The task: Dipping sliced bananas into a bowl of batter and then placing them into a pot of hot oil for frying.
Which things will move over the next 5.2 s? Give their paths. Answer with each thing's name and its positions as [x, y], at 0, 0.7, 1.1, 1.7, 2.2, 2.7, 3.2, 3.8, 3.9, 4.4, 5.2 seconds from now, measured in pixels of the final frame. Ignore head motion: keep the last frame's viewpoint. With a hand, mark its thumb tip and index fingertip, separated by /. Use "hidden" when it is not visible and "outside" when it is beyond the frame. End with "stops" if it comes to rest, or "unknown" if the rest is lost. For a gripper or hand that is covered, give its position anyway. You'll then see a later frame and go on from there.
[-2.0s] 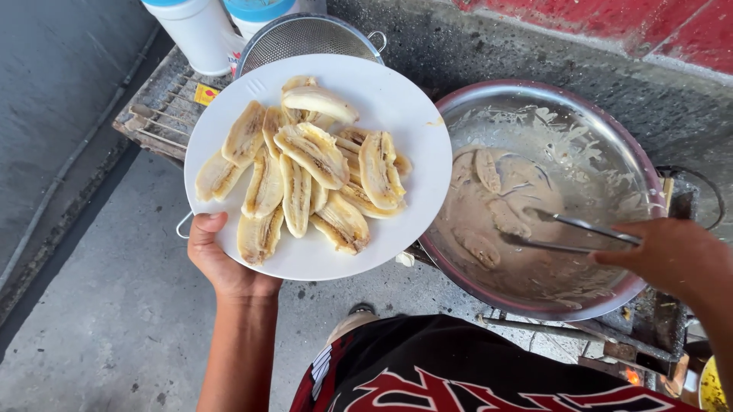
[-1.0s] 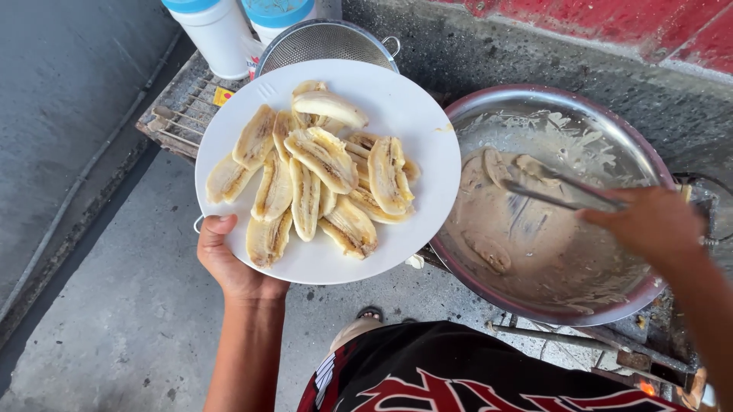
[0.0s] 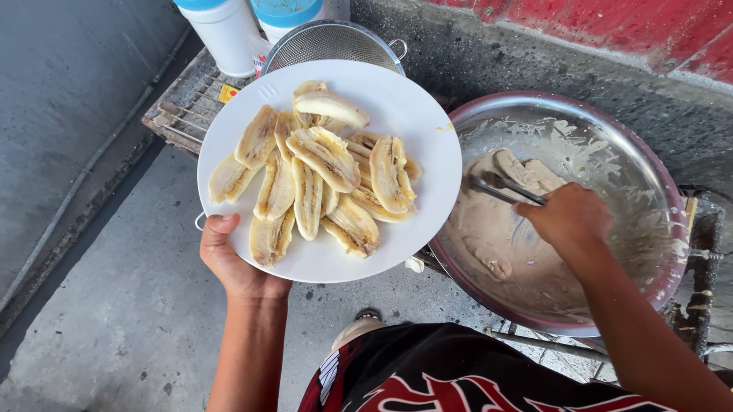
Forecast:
white plate: [330, 171] [327, 167] [328, 168] [333, 171] [330, 169] [341, 167] [349, 170] [404, 165] [415, 163] [428, 165] [361, 181]
metal tongs: [507, 190] [500, 216] [494, 219] [514, 212] [614, 219] [563, 281] [606, 254] [605, 181] [596, 195] [608, 209] [581, 197]
broad banana slice: [391, 174] [391, 174] [391, 174] [391, 174] [391, 174] [391, 174] [391, 174] [391, 174] [391, 174] [487, 203] [507, 175]
batter-coated banana slice: [490, 257] [490, 257] [490, 257] [490, 257] [490, 257] [490, 257] [548, 227] [563, 232] stops
batter-coated banana slice: hidden hidden hidden [470, 211] [569, 205] [572, 213] stops
left hand: [232, 219]/[251, 175] [230, 215]/[247, 172] [232, 216]/[250, 173] [234, 217]/[252, 175] [233, 215]/[251, 172] [242, 211]/[262, 166] [251, 209]/[272, 167] [299, 190]/[323, 152] [305, 183]/[331, 147] [312, 178]/[345, 142] [263, 202]/[284, 163]
right hand: [512, 211]/[548, 225] [516, 242]/[536, 233] [520, 244]/[535, 241] [529, 245]/[551, 243] [624, 253]/[667, 253] [592, 305]/[612, 281] [630, 286]/[653, 279] [685, 234]/[681, 236] [676, 246]/[671, 231] [682, 238]/[661, 254] [623, 231]/[632, 220]

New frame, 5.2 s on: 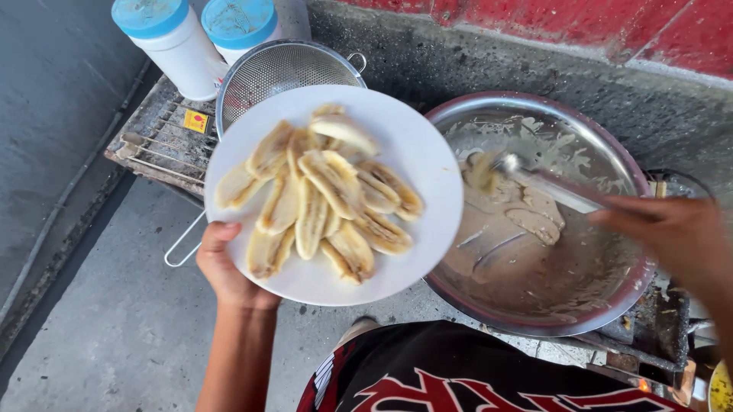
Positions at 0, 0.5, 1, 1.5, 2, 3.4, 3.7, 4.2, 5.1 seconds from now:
white plate: [333, 195] [313, 186] [325, 185] [329, 187] [329, 186] [321, 191] [320, 190] [320, 189] [401, 191]
metal tongs: [555, 189] [536, 245] [520, 232] [526, 258] [512, 256] [532, 237] [530, 238] [571, 252] [577, 189]
broad banana slice: [481, 174] [466, 229] [481, 209] [472, 238] [462, 235] [493, 218] [486, 221] [541, 240] [541, 240]
left hand: [233, 227]/[254, 183] [214, 227]/[234, 183] [226, 223]/[248, 182] [228, 224]/[250, 181] [228, 226]/[250, 183] [219, 233]/[241, 188] [219, 233]/[241, 188] [219, 231]/[241, 187] [297, 208]/[326, 169]
right hand: [598, 219]/[606, 207] [555, 282]/[574, 261] [535, 260]/[555, 251] [544, 288]/[557, 262] [534, 281]/[553, 275] [550, 266]/[577, 256] [545, 269]/[570, 250] [607, 282]/[625, 269] [632, 242]/[633, 234]

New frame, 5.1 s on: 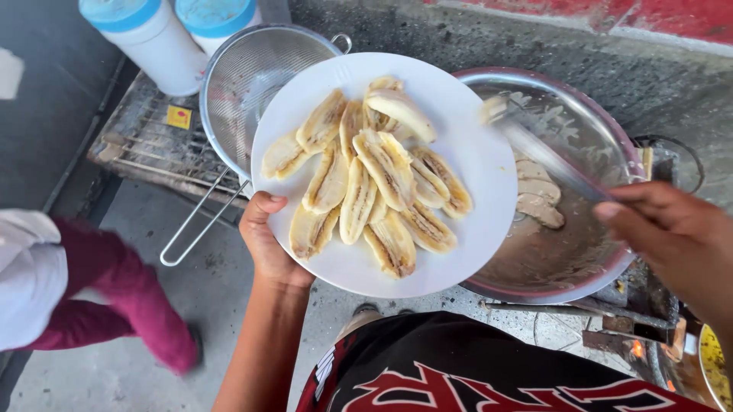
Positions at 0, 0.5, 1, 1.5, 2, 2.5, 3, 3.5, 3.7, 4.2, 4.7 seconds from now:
white plate: [384, 175] [395, 180] [400, 181] [351, 186] [279, 174] [297, 183] [302, 180] [309, 174] [309, 176] [301, 179] [320, 177]
metal tongs: [555, 162] [530, 177] [512, 164] [568, 126] [482, 210] [460, 192] [477, 237] [500, 252] [485, 245] [509, 240] [510, 243]
pale rounded banana slice: [402, 113] [415, 117] [406, 103] [496, 84] [435, 177] [438, 194] [442, 212] [446, 231] [445, 228] [452, 231] [451, 239]
left hand: [278, 199]/[306, 158] [287, 196]/[319, 157] [289, 197]/[322, 162] [248, 213]/[270, 170] [178, 228]/[196, 183] [195, 225]/[217, 180] [204, 218]/[224, 174] [209, 213]/[229, 167] [208, 215]/[228, 172] [199, 222]/[221, 177] [216, 215]/[238, 172]
right hand: [610, 209]/[610, 202] [597, 199]/[593, 235] [578, 190]/[577, 219] [627, 174]/[618, 185] [498, 240]/[520, 215] [468, 215]/[495, 201] [501, 265]/[520, 245] [526, 283]/[544, 259] [511, 277]/[523, 254] [545, 258]/[555, 260] [533, 269]/[556, 256]

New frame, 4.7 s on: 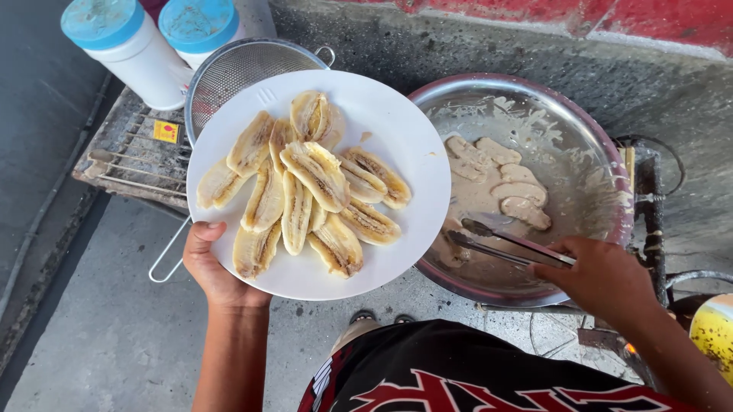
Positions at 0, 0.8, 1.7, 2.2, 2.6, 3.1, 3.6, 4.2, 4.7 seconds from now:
white plate: [318, 185] [276, 157] [282, 171] [280, 171] [278, 172] [281, 173] [278, 178] [282, 174] [303, 177]
metal tongs: [510, 246] [510, 260] [518, 248] [521, 262] [556, 257] [540, 243] [535, 212] [541, 213] [558, 187]
pale rounded banana slice: [450, 243] [451, 229] [460, 224] [463, 226] [470, 225] [470, 225] [495, 202] [494, 197] [503, 180]
left hand: [216, 225]/[237, 182] [180, 219]/[195, 163] [186, 228]/[200, 175] [185, 226]/[202, 175] [184, 228]/[199, 176] [186, 230]/[202, 181] [181, 236]/[196, 187] [184, 234]/[200, 185] [203, 230]/[219, 181]
right hand: [533, 271]/[555, 258] [525, 292]/[549, 276] [536, 276]/[559, 261] [539, 286]/[563, 282] [593, 258]/[604, 289] [561, 273]/[586, 245] [548, 240]/[578, 235] [553, 236]/[582, 239] [587, 213]/[603, 230]

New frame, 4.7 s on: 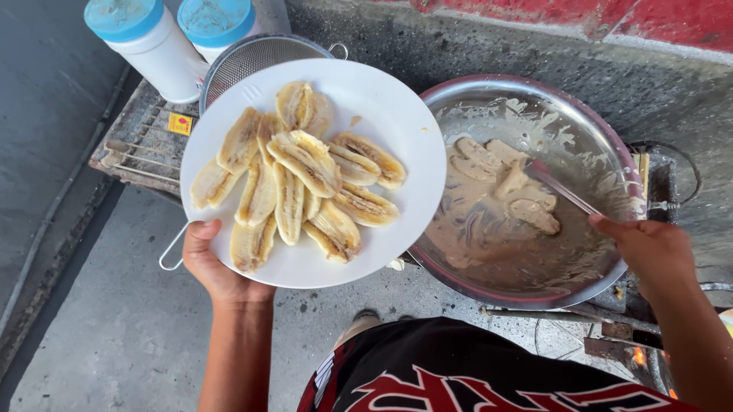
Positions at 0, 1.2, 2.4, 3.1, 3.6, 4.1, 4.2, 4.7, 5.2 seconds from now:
white plate: [313, 173] [376, 170] [331, 188] [286, 186] [291, 182] [290, 183] [289, 185] [289, 184] [300, 181]
metal tongs: [567, 192] [501, 188] [565, 152] [474, 184] [475, 197] [469, 187] [465, 188] [478, 235] [511, 253]
long seeded banana slice: [305, 162] [305, 162] [500, 103] [440, 170] [441, 183] [439, 175] [438, 180] [437, 226] [451, 238]
left hand: [213, 221]/[230, 174] [266, 197]/[293, 158] [230, 222]/[247, 178] [193, 240]/[207, 192] [195, 237]/[209, 191] [193, 237]/[210, 189] [192, 238]/[209, 189] [192, 237]/[209, 190] [202, 232]/[216, 188]
right hand: [596, 220]/[612, 237] [572, 217]/[563, 237] [610, 190]/[603, 201] [490, 211]/[508, 195] [490, 223]/[511, 202] [486, 210]/[503, 192] [485, 211]/[500, 193] [504, 259]/[515, 234] [529, 282]/[548, 252]

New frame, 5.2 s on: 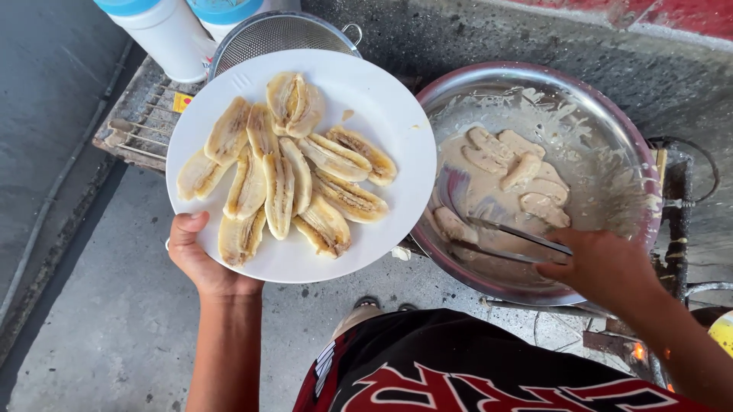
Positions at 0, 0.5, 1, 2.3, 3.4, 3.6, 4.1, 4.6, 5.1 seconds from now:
white plate: [301, 166] [304, 165] [307, 166] [298, 166] [291, 167] [290, 166] [291, 159] [292, 159] [282, 162]
metal tongs: [515, 243] [484, 244] [534, 232] [532, 221] [504, 216] [518, 205] [538, 220] [494, 195] [482, 192]
long seeded banana slice: [455, 227] [442, 228] [460, 228] [493, 207] [456, 209] [472, 200] [488, 207] [466, 187] [449, 171]
left hand: [201, 216]/[216, 172] [204, 215]/[222, 169] [206, 214]/[224, 167] [198, 215]/[217, 168] [190, 220]/[207, 172] [187, 219]/[204, 173] [187, 214]/[204, 169] [189, 215]/[205, 168] [180, 220]/[197, 172]
right hand: [533, 272]/[554, 243] [526, 265]/[540, 262] [561, 253]/[579, 264] [553, 243]/[585, 236] [528, 241]/[544, 235] [560, 230]/[569, 242] [557, 241]/[579, 247] [503, 219]/[530, 215] [495, 219]/[517, 211]

